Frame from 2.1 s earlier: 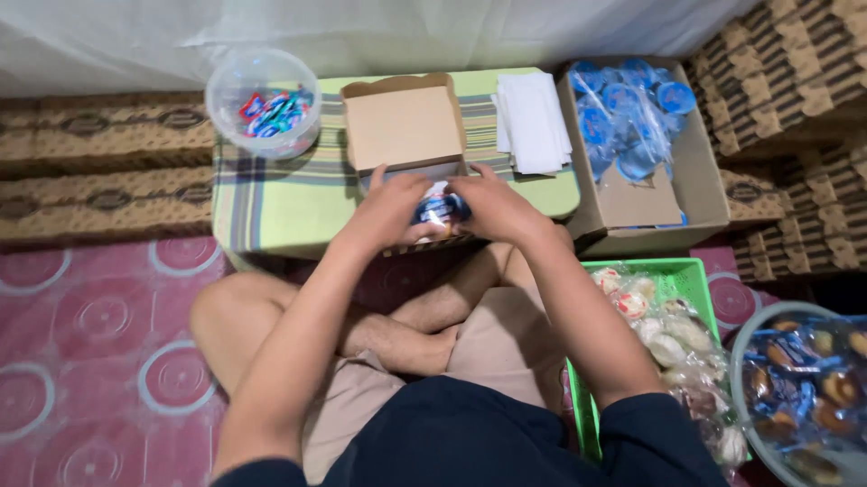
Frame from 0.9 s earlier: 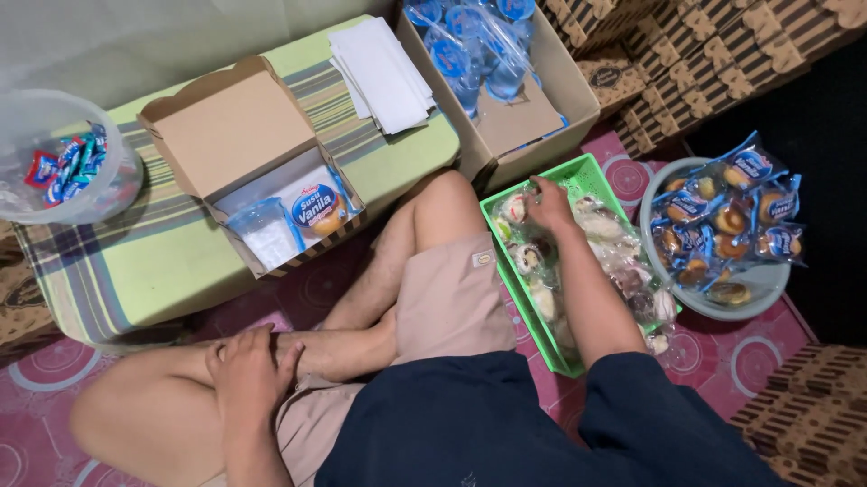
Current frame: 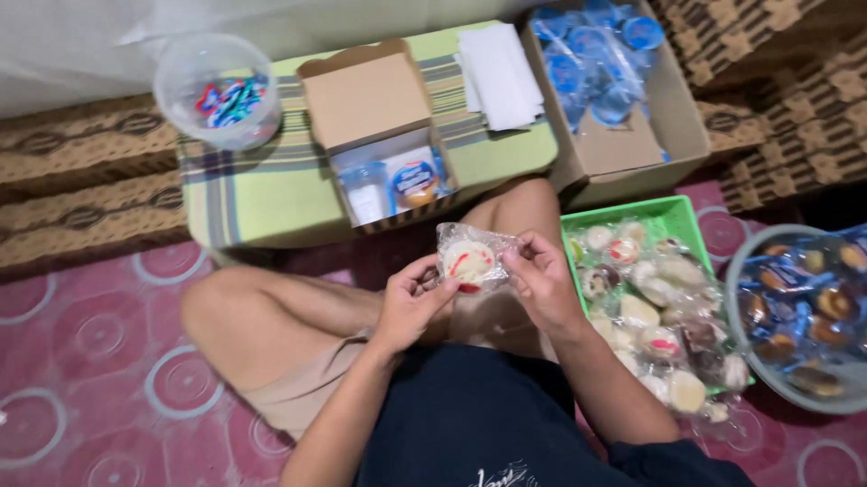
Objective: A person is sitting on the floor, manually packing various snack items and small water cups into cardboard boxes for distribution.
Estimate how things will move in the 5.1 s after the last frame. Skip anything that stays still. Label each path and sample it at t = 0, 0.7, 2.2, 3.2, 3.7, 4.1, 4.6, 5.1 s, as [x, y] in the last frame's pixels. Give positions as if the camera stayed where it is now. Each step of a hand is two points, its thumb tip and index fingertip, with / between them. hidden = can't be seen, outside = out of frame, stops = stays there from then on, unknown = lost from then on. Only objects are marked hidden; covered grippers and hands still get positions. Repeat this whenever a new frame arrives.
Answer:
wrapped white cake with red topping: [469, 260] [429, 257] [425, 291] [413, 286] [419, 285] [419, 280] [423, 281] [426, 282]
left hand: [457, 285]/[451, 256] [425, 280]/[413, 255] [417, 289]/[415, 286] [388, 285]/[380, 260] [380, 283]/[367, 256] [389, 271]/[387, 259] [398, 271]/[395, 261] [398, 283]/[394, 279]
right hand: [508, 250]/[511, 251] [479, 263]/[477, 252] [435, 287]/[434, 289] [448, 274]/[451, 269] [452, 274]/[453, 274] [453, 280]/[453, 280] [460, 285]/[460, 285] [467, 270]/[468, 274]

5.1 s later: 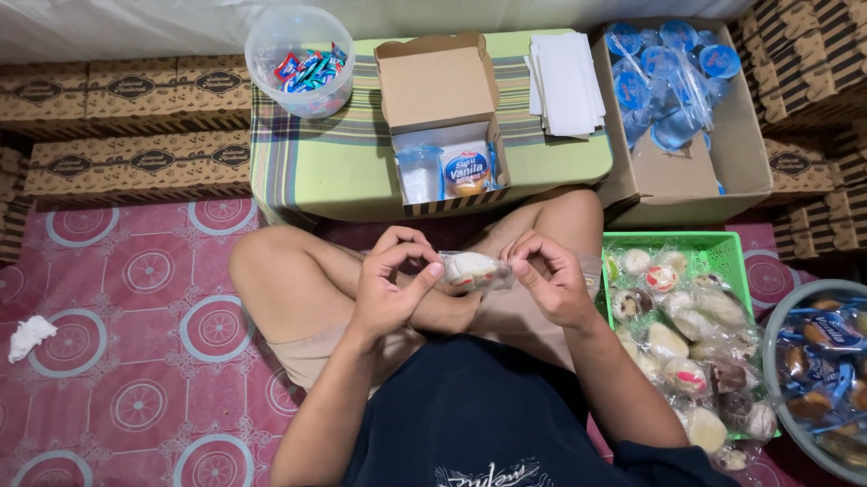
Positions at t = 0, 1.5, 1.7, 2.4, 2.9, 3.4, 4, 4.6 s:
wrapped white cake with red topping: [471, 269] [477, 272] [474, 274] [459, 277] [479, 251] [471, 192] [467, 133] [465, 136]
left hand: [444, 266]/[441, 262] [444, 266]/[438, 258] [445, 266]/[440, 258] [428, 262]/[430, 262] [425, 248]/[419, 235] [469, 203]/[449, 181] [473, 152]/[461, 120] [484, 153]/[477, 137]
right hand: [513, 263]/[513, 268] [512, 270]/[513, 274] [506, 275]/[509, 279] [497, 280]/[501, 283] [513, 233]/[511, 235] [535, 173]/[533, 160] [533, 195]/[543, 175] [532, 195]/[546, 177]

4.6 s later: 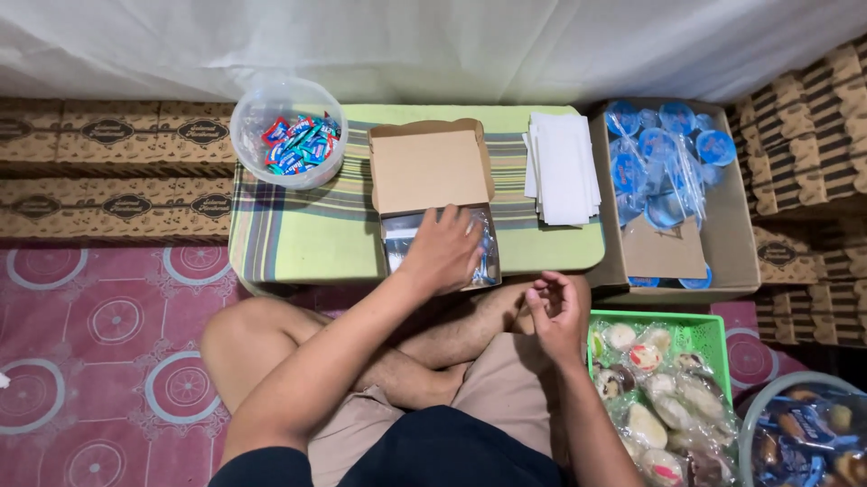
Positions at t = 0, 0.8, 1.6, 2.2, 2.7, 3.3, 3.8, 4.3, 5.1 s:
brown printed cardboard snack box: [435, 206] [435, 206] [435, 206] [435, 206] [435, 206] [439, 215] [442, 219] [448, 249] [441, 262]
small red and blue candy packet: hidden hidden [392, 214] [465, 258] [459, 262] [459, 262] [459, 262] [459, 262] hidden
left hand: [480, 247]/[474, 224] [279, 148]/[277, 146] [377, 214]/[394, 193] [459, 262]/[455, 259] [345, 205]/[350, 202] [393, 209]/[384, 203] [397, 218]/[379, 206] [373, 251]/[387, 217] [427, 312]/[404, 260]
right hand: [528, 291]/[543, 272] [575, 281]/[588, 280] [576, 290]/[588, 286] [570, 284]/[581, 281] [565, 261]/[574, 256] [481, 194]/[484, 190] [490, 202]/[492, 189] [503, 235]/[498, 210] [474, 287]/[487, 240]

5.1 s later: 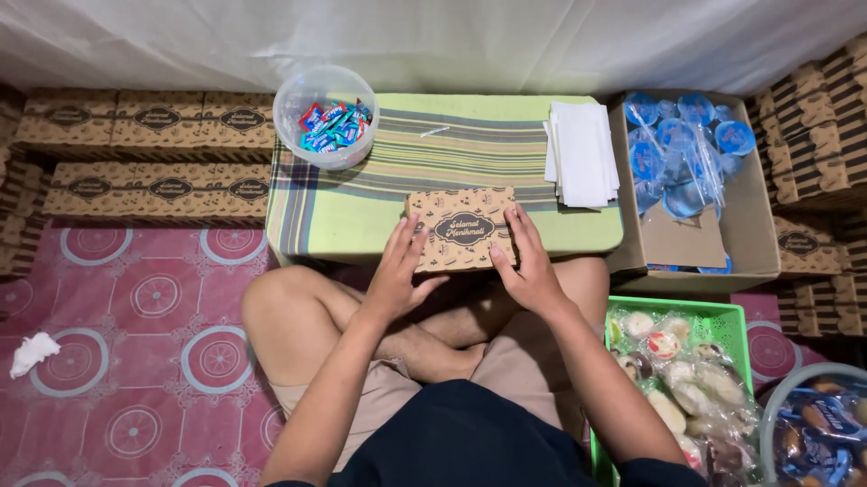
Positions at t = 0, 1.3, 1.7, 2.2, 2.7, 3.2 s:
brown printed cardboard snack box: [462, 230] [149, 232] [191, 190] [205, 176] [207, 173] [210, 168]
left hand: [448, 279]/[428, 226] [133, 276]/[119, 282] [168, 209]/[158, 238] [202, 184]/[176, 213] [212, 190]/[181, 195] [253, 166]/[194, 156]
right hand: [493, 252]/[506, 209] [394, 335]/[394, 296] [399, 339]/[398, 309] [402, 337]/[403, 306] [408, 337]/[407, 304] [411, 333]/[412, 302]

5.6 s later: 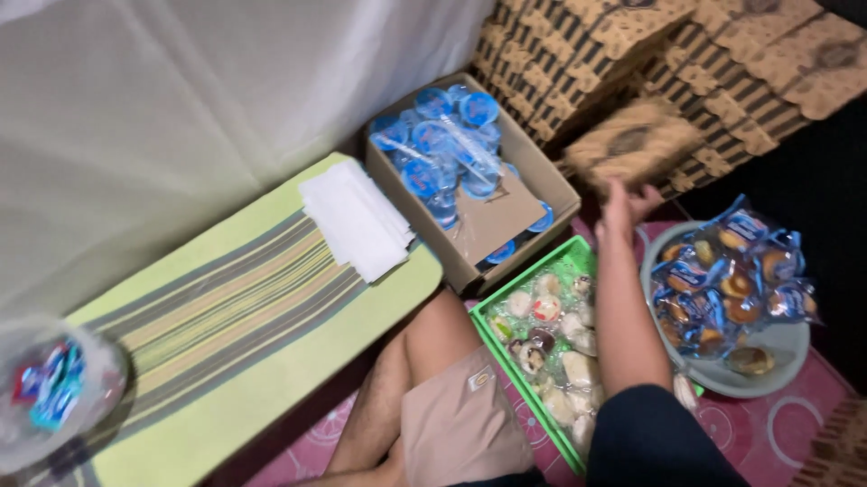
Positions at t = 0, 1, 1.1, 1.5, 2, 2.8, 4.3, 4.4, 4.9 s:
brown printed cardboard snack box: [630, 146] [248, 359] [248, 359] [264, 373] [264, 355] [253, 340] [229, 360] stops
left hand: [110, 450]/[72, 443] outside/[123, 455] [239, 467]/[155, 413] [266, 451]/[198, 397] [177, 354]/[174, 343] [171, 368]/[182, 355] [254, 440]/[176, 424] [267, 450]/[189, 439] [282, 449]/[203, 442]
right hand: [615, 172]/[652, 183] [340, 376]/[353, 336] [335, 368]/[344, 314] [333, 390]/[342, 330] [332, 382]/[342, 339] [336, 297]/[325, 284] [376, 273]/[381, 246] [375, 295]/[375, 263] [365, 296]/[369, 277]

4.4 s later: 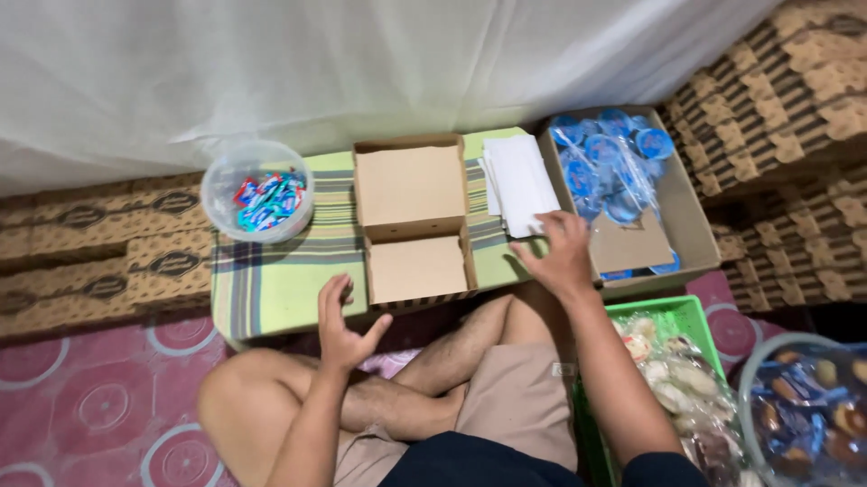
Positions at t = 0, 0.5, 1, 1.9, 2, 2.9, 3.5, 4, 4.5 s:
white paper napkin: [523, 181] [523, 181] [541, 190] [463, 359] [462, 365] [448, 368] [452, 366] [446, 358] [437, 376]
left hand: [392, 316]/[348, 276] [403, 320]/[357, 282] [388, 316]/[346, 290] [444, 391]/[434, 363] [446, 393]/[433, 361] [470, 430]/[445, 385] [430, 413]/[417, 387] [398, 383]/[390, 365] [423, 384]/[387, 327]
right hand: [516, 246]/[534, 219] [505, 244]/[517, 231] [570, 210]/[565, 209] [499, 385]/[486, 372] [496, 384]/[483, 379] [461, 417]/[461, 367] [484, 366]/[478, 352] [481, 368]/[477, 358] [478, 400]/[481, 396]

